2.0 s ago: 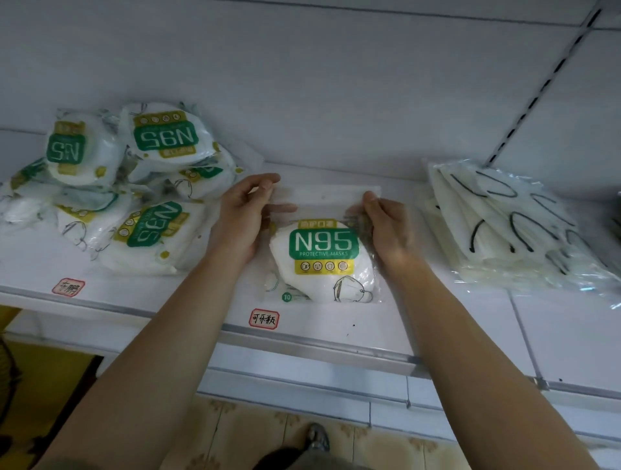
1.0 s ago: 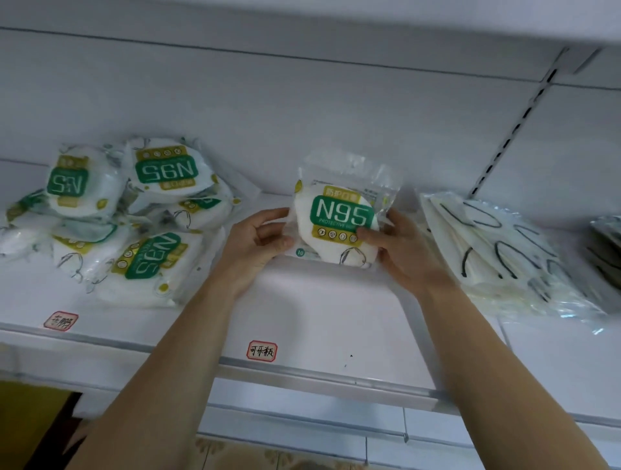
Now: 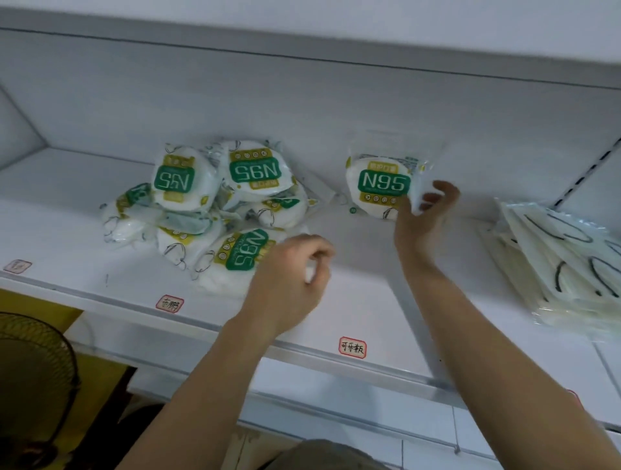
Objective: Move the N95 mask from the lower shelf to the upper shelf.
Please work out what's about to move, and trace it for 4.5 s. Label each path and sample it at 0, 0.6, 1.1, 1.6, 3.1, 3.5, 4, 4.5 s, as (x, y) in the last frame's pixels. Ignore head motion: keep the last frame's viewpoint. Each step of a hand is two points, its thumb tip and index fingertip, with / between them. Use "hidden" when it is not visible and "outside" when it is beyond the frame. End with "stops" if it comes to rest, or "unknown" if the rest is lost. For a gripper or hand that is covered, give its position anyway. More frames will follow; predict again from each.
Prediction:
N95 mask pack: (243, 256) (318, 279) (337, 254) (347, 231) (386, 193) (382, 186) stops
N95 mask pack: (255, 171) (255, 171) (255, 171) (255, 171) (255, 171) (255, 171) (257, 166) (293, 191)
left hand: (321, 260)/(331, 257) (273, 240)/(266, 218) (290, 229)/(307, 229) (292, 232)/(301, 225) (281, 248)/(285, 245) (286, 255)/(279, 257) (278, 256)/(254, 268) (244, 219)/(260, 224)
right hand: (401, 202)/(428, 189) (365, 258)/(384, 229) (388, 214)/(412, 192) (405, 232)/(396, 238) (402, 207)/(423, 195) (371, 201)/(390, 190) (269, 188)/(262, 185) (325, 167)/(348, 168)

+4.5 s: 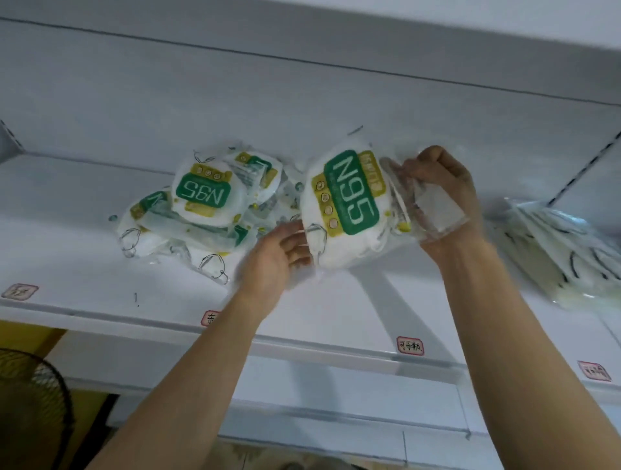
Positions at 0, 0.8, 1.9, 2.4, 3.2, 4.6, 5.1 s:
N95 mask pack: (357, 196) (373, 256) (440, 256) (422, 206) (417, 208) stops
N95 mask pack: (309, 212) (309, 212) (309, 212) (309, 212) (321, 212) (310, 272) (305, 235)
left hand: (289, 226)/(308, 231) (308, 239)/(332, 235) (397, 214)/(411, 223) (325, 249)/(331, 250) (310, 228)/(301, 250) (278, 204)/(301, 222) (270, 185)/(283, 193)
right hand: (398, 172)/(427, 173) (428, 234)/(414, 242) (458, 284)/(456, 269) (436, 232)/(441, 226) (464, 221)/(466, 234) (352, 217)/(331, 227) (356, 290)/(360, 264)

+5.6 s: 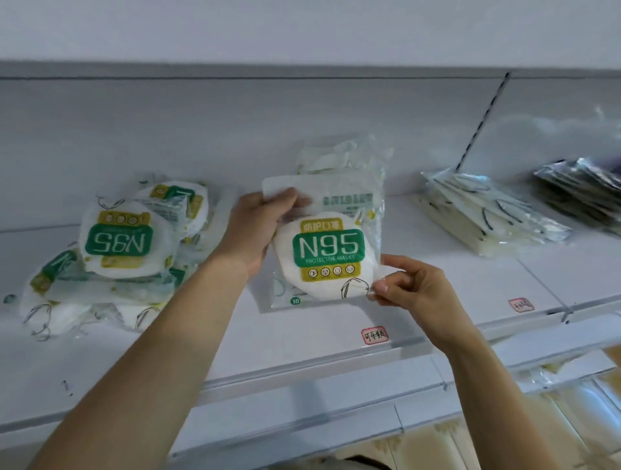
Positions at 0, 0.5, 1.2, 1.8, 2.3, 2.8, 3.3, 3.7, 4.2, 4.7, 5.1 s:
N95 mask pack: (328, 247) (363, 210) (349, 212) (357, 208) stops
N95 mask pack: (122, 241) (122, 241) (122, 241) (122, 241) (132, 235) (230, 254) (416, 247) (450, 236) (414, 241) (437, 230) (439, 213)
left hand: (293, 196)/(305, 202) (304, 200)/(304, 208) (285, 270)/(288, 265) (264, 279)/(273, 272) (117, 320)/(131, 310) (165, 230)/(140, 186) (375, 214)/(378, 214) (394, 216)/(390, 210) (379, 217)/(376, 207) (385, 214)/(378, 204) (391, 225)/(384, 207)
right hand: (377, 286)/(376, 260) (377, 232)/(378, 217) (367, 231)/(393, 207) (291, 230)/(297, 225) (156, 242)/(192, 204) (253, 225)/(263, 199) (464, 217)/(459, 227) (483, 197)/(478, 205) (453, 198)/(450, 196) (479, 224)/(480, 225) (475, 234)/(456, 224)

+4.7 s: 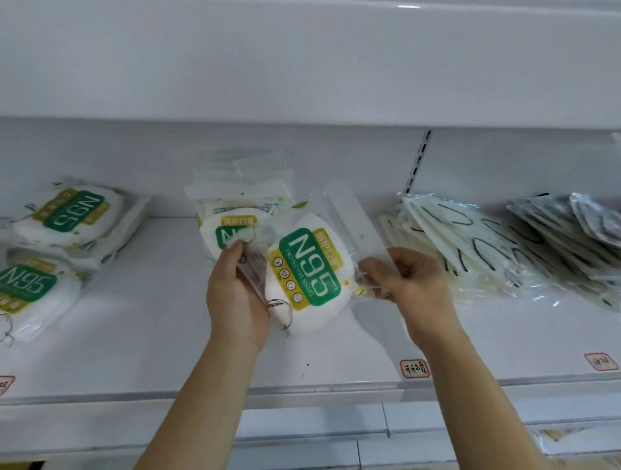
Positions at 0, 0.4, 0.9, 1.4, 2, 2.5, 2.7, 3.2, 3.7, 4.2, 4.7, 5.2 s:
N95 mask pack: (310, 267) (320, 247) (340, 193) (329, 200) (324, 203) stops
N95 mask pack: (74, 212) (74, 212) (74, 212) (74, 212) (74, 212) (74, 212) (60, 211) (53, 235) (207, 269) (312, 264) (357, 300) (353, 216)
left hand: (248, 244)/(258, 230) (259, 256)/(264, 234) (205, 274)/(221, 271) (216, 279)/(222, 290) (123, 312)/(135, 304) outside (8, 308)/(19, 296) outside/(28, 235) (148, 252)/(168, 243) (247, 267)/(270, 249) (310, 238)/(323, 246) (238, 277)/(250, 286)
right hand: (364, 266)/(364, 267) (351, 278)/(349, 262) (373, 201)/(383, 177) (353, 209)/(365, 190) (188, 249)/(186, 228) (95, 238)/(129, 234) (96, 239)/(106, 236) (120, 203)/(92, 205) (292, 242)/(286, 225) (316, 299)/(329, 281) (386, 318)/(374, 296) (365, 235)/(372, 216)

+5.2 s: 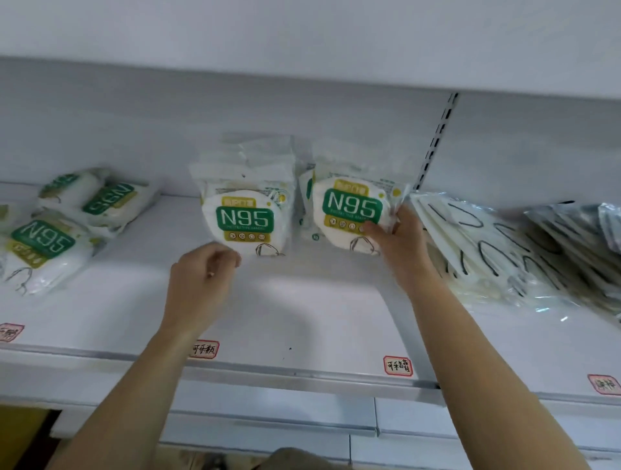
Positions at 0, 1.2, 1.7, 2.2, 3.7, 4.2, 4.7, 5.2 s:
N95 mask pack: (353, 206) (333, 203) (333, 203) (333, 203) hidden hidden hidden hidden
N95 mask pack: (44, 245) (47, 241) (7, 240) (105, 244) (349, 215) (337, 211) stops
left hand: (231, 256)/(241, 266) (8, 292)/(18, 289) outside (61, 235)/(82, 229) (233, 247)/(244, 251) (230, 296)/(242, 291) (131, 300)/(136, 279) (44, 290)/(64, 275)
right hand: (364, 227)/(374, 208) (65, 241)/(101, 226) (73, 212)/(62, 211) (176, 226)/(173, 222) (368, 252)/(374, 237) (350, 237)/(377, 219) (218, 249)/(222, 229) (122, 214)/(136, 196)

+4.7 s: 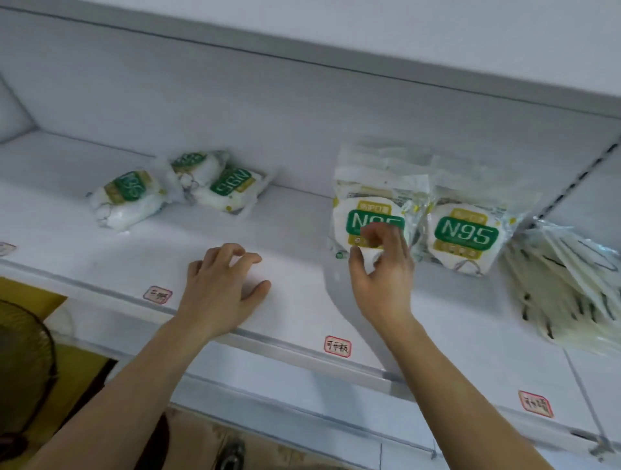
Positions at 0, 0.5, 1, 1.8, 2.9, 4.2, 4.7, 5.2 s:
N95 mask pack: (233, 185) (231, 184) (259, 207) (405, 231) (462, 240) (384, 229) (384, 229) hidden
N95 mask pack: (194, 166) (194, 166) (194, 166) (194, 166) (194, 166) (199, 178) (260, 216) (375, 272)
left hand: (266, 284)/(259, 264) (186, 260)/(198, 249) (216, 179)/(236, 192) (338, 224)/(355, 218) (361, 274)/(363, 277) (147, 230)/(155, 218) (218, 216)/(235, 212) (310, 289)/(315, 268)
right hand: (358, 250)/(366, 233) (250, 199)/(264, 184) (306, 195)/(323, 186) (445, 234)/(463, 232) (478, 265)/(501, 238) (213, 183)/(208, 185) (272, 218)/(307, 207) (449, 234)/(434, 239)

